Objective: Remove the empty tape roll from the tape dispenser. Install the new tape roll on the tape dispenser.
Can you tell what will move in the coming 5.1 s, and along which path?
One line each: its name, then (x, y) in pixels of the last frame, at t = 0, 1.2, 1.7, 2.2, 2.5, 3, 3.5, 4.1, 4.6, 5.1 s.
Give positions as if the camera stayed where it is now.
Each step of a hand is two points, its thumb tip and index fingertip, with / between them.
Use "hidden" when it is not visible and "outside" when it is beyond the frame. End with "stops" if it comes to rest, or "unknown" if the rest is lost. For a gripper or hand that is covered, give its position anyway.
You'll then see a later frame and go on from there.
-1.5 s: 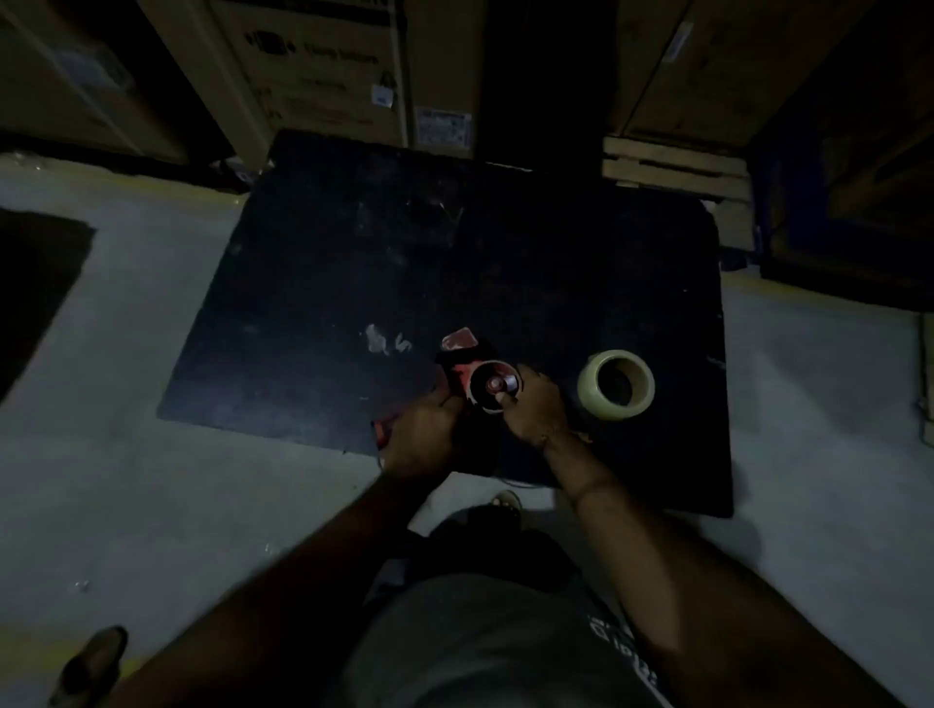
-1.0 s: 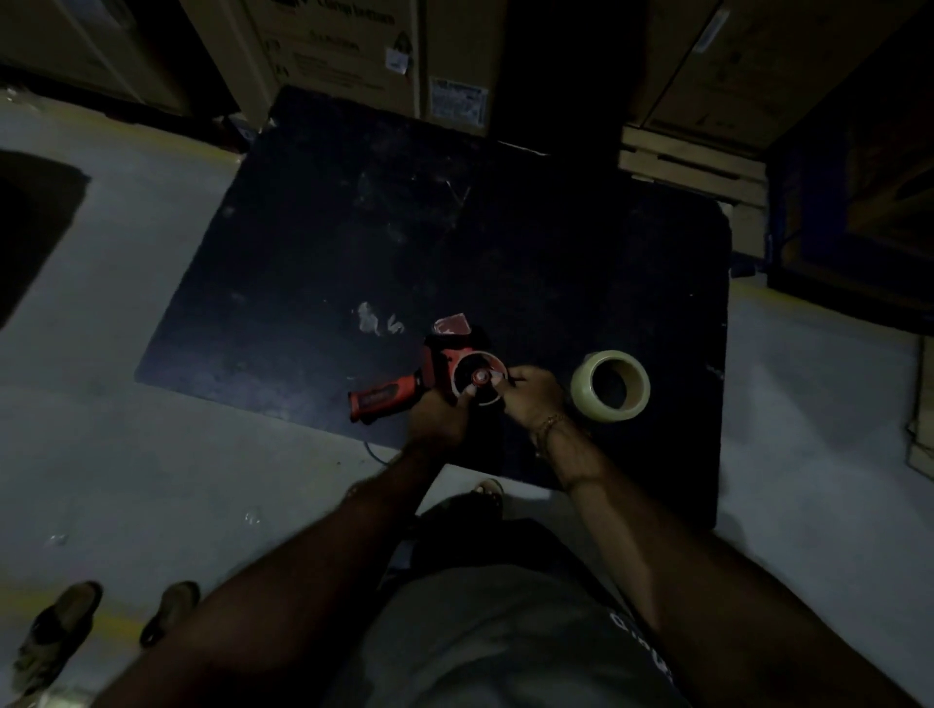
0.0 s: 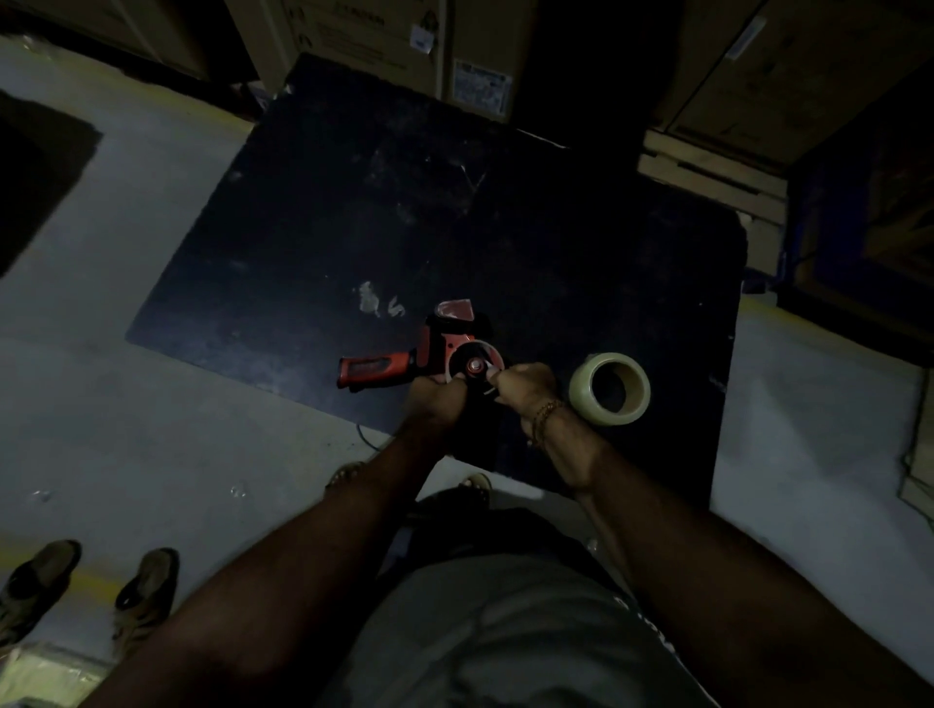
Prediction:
red tape dispenser: (432, 355) (433, 357) (434, 360) (436, 361) (434, 362) (391, 350) (391, 350) (391, 350) (439, 360) (455, 363)
empty cardboard tape core: (474, 366) (481, 368) (480, 370) (481, 372) (486, 367) (403, 313) (348, 280) stops
left hand: (464, 379)/(463, 376) (467, 376)/(463, 385) (479, 374)/(470, 383) (481, 377)/(466, 388) (477, 368)/(462, 381) (398, 306)/(392, 330) (320, 305)/(317, 304) (351, 328)/(347, 348) (437, 354)/(432, 376) (486, 374)/(487, 385)
right hand: (486, 375)/(491, 386) (493, 373)/(488, 375) (492, 375)/(495, 380) (495, 384)/(493, 383) (502, 364)/(506, 391) (424, 296)/(424, 334) (364, 270)/(384, 291) (394, 286)/(408, 296) (591, 399)/(613, 392) (611, 412)/(606, 403)

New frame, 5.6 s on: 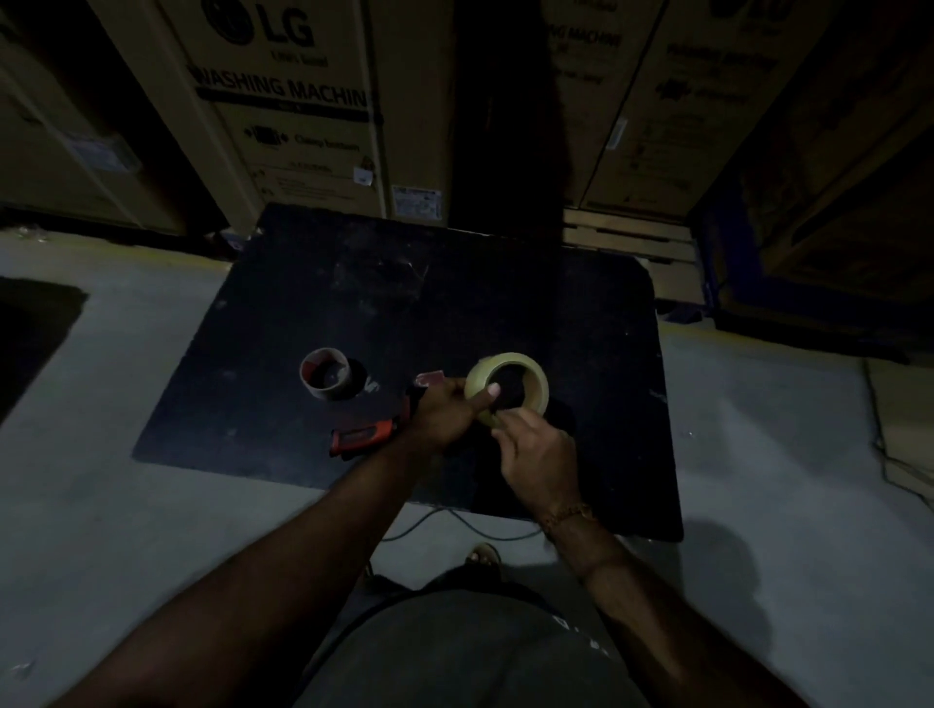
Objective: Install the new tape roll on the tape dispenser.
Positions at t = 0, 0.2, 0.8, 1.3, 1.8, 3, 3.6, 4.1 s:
full yellowish tape roll: (506, 388) (492, 398) (467, 395) (456, 399) (464, 394) (463, 399) (450, 402) (445, 409)
left hand: (499, 386)/(492, 404) (480, 396)/(475, 401) (469, 411)/(443, 384) (457, 416)/(432, 377) (461, 416)/(437, 384) (447, 418)/(424, 382) (430, 406)/(411, 387) (423, 414)/(408, 401)
right hand: (501, 431)/(500, 418) (486, 425)/(493, 417) (460, 379)/(481, 376) (479, 382)/(474, 389) (499, 369)/(496, 375) (531, 368)/(525, 364) (508, 388)/(501, 390) (504, 399)/(507, 403)

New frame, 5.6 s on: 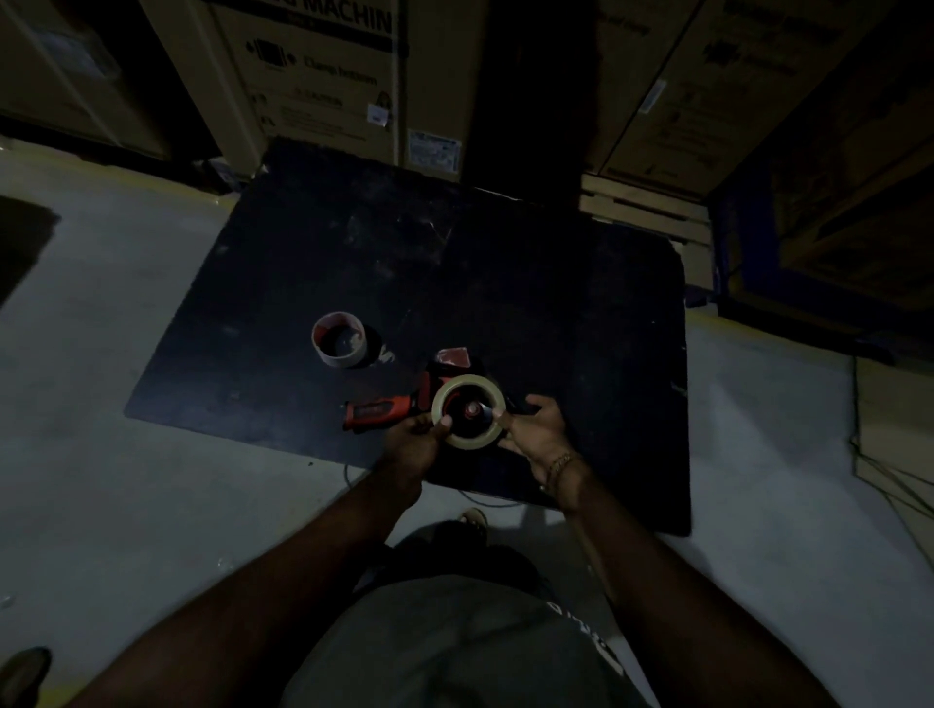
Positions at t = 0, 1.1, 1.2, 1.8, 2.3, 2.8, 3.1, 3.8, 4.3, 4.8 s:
red tape dispenser: (426, 399) (429, 397) (429, 398) (429, 398) (430, 392) (431, 397) (438, 394) (434, 381) stops
full yellowish tape roll: (470, 410) (471, 412) (471, 413) (471, 414) (471, 412) (473, 415) (485, 420) (477, 423) (479, 420) (489, 408)
left hand: (449, 420)/(454, 421) (453, 421)/(449, 428) (452, 423)/(446, 432) (452, 426)/(442, 436) (416, 389)/(394, 391) (436, 406)/(403, 420) (443, 404)/(408, 420) (435, 345)/(396, 396) (427, 331)/(397, 365) (417, 332)/(407, 350)
right hand: (492, 413)/(525, 401) (494, 410)/(524, 402) (493, 409)/(522, 403) (493, 412)/(526, 413) (493, 410)/(521, 440) (495, 410)/(521, 440) (494, 354)/(520, 351) (455, 352)/(471, 368) (457, 340)/(466, 363) (459, 320)/(474, 356)

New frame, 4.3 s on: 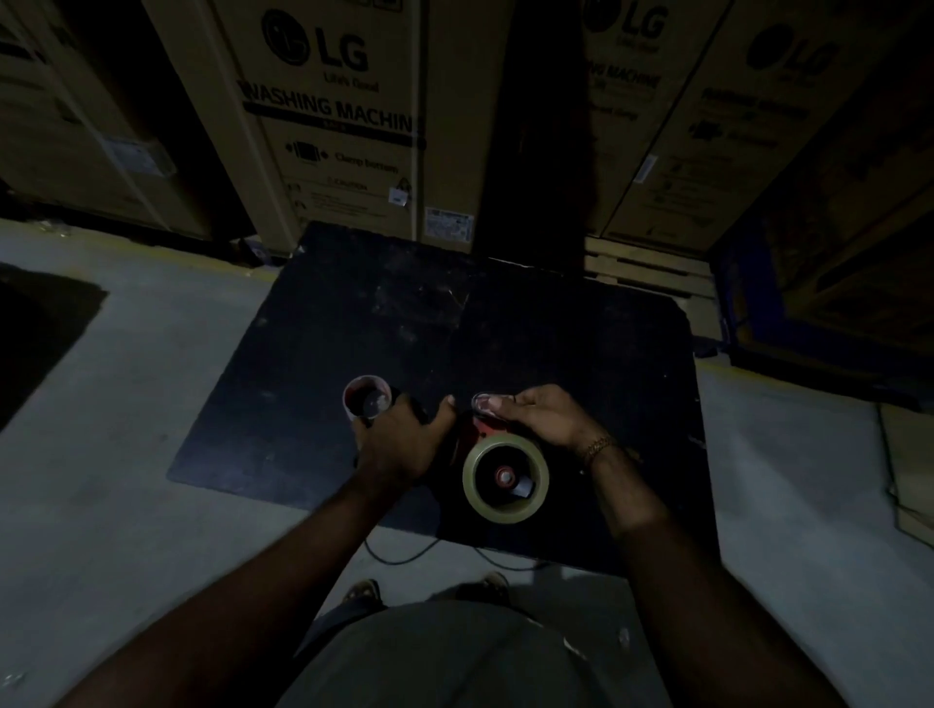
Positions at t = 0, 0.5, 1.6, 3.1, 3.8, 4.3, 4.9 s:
full yellowish tape roll: (505, 476) (514, 464) (521, 440) (515, 451) (495, 453) (488, 460) (481, 468)
left hand: (454, 393)/(425, 424) (445, 394)/(436, 411) (463, 458)/(445, 400) (457, 467)/(438, 403) (460, 466)/(433, 403) (461, 467)/(430, 405) (454, 460)/(423, 399)
right hand: (483, 400)/(490, 421) (484, 382)/(497, 414) (558, 409)/(556, 427) (532, 413)/(524, 406) (486, 405)/(495, 416) (463, 409)/(481, 410) (462, 408)/(461, 423)

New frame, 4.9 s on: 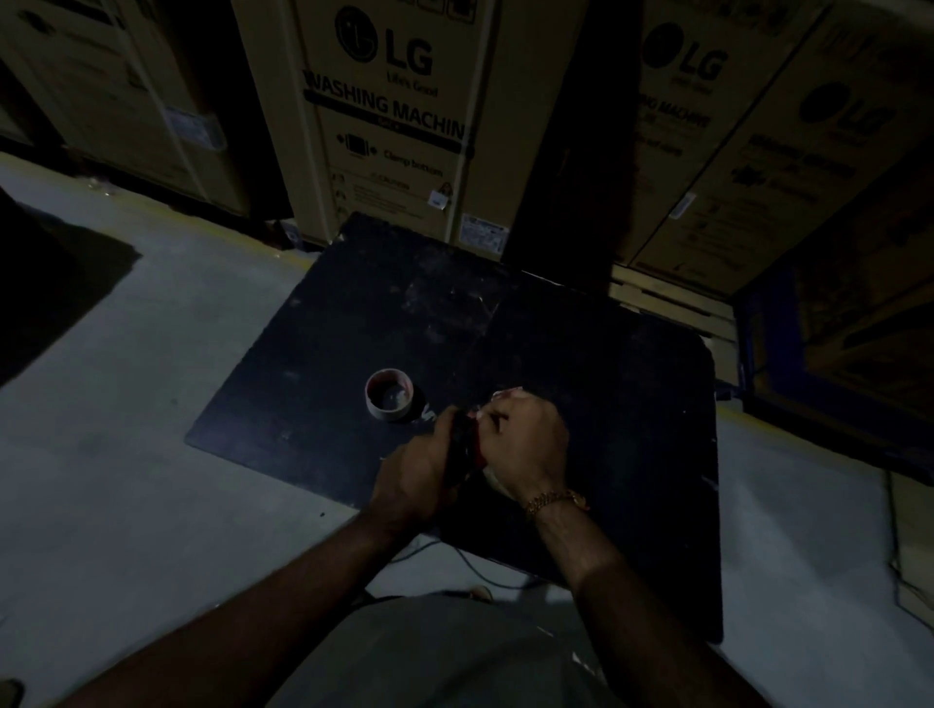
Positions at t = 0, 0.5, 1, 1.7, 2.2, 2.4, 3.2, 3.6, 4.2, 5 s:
red tape dispenser: (471, 442) (471, 442) (472, 445) (484, 438) (486, 448) (474, 451) (483, 402) (545, 398) (601, 411) (553, 482)
full yellowish tape roll: (499, 476) (506, 470) (509, 470) (518, 463) (521, 472) (508, 475) (536, 404) (605, 385) (669, 375) (606, 428)
left hand: (472, 464)/(449, 399) (476, 451)/(453, 392) (459, 460)/(451, 398) (470, 453)/(470, 388) (469, 465)/(477, 399) (456, 469)/(462, 406) (485, 431)/(479, 375) (552, 456)/(522, 399) (614, 476)/(568, 414) (499, 369)/(500, 425)
right hand: (488, 413)/(485, 428) (484, 402)/(491, 411) (498, 378)/(498, 384) (541, 358)/(549, 357) (551, 370)/(552, 363) (572, 375)/(569, 373) (567, 400)/(539, 402) (648, 411)/(559, 419) (637, 415)/(595, 409) (562, 496)/(564, 480)

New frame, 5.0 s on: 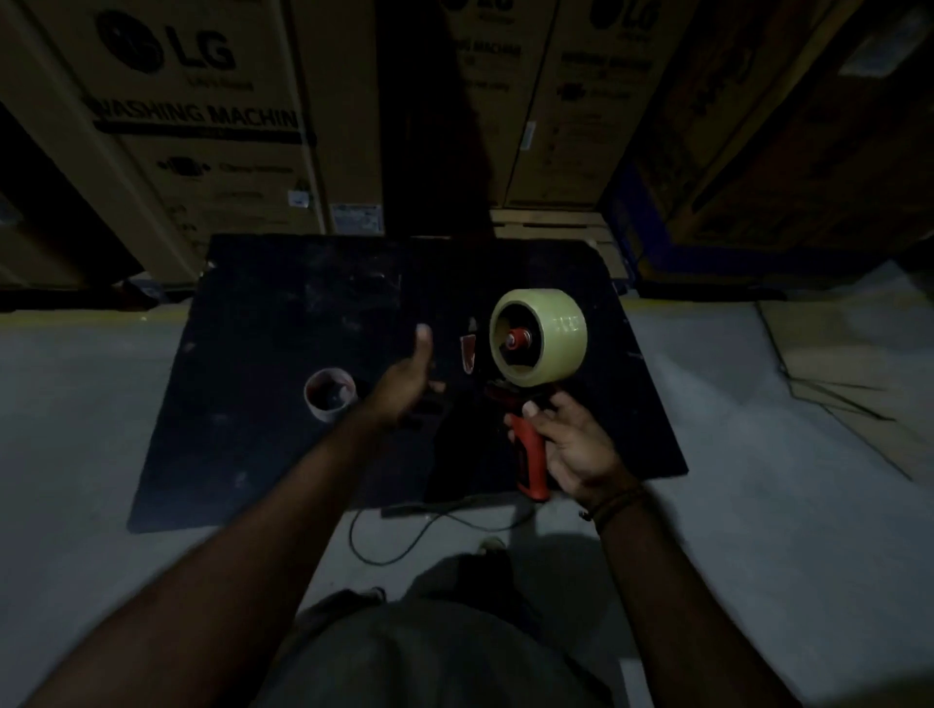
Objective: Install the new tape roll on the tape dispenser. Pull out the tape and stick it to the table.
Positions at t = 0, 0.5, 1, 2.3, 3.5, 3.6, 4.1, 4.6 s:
red tape dispenser: (512, 401) (513, 491) (534, 516) (535, 565) (526, 584) (528, 582) (531, 589) (526, 568)
full yellowish tape roll: (537, 336) (546, 428) (543, 450) (539, 503) (538, 529) (538, 527) (538, 534) (536, 516)
left hand: (426, 320)/(447, 375) (464, 429)/(468, 423) (497, 430)/(499, 426) (510, 461)/(505, 451) (472, 486)/(506, 459) stops
right hand: (524, 410)/(520, 395) (524, 502)/(533, 485) (537, 518)/(534, 506) (537, 566)/(523, 575) (535, 588)/(527, 598) (536, 589)/(528, 598) (542, 597)/(531, 610) (532, 572)/(517, 571)

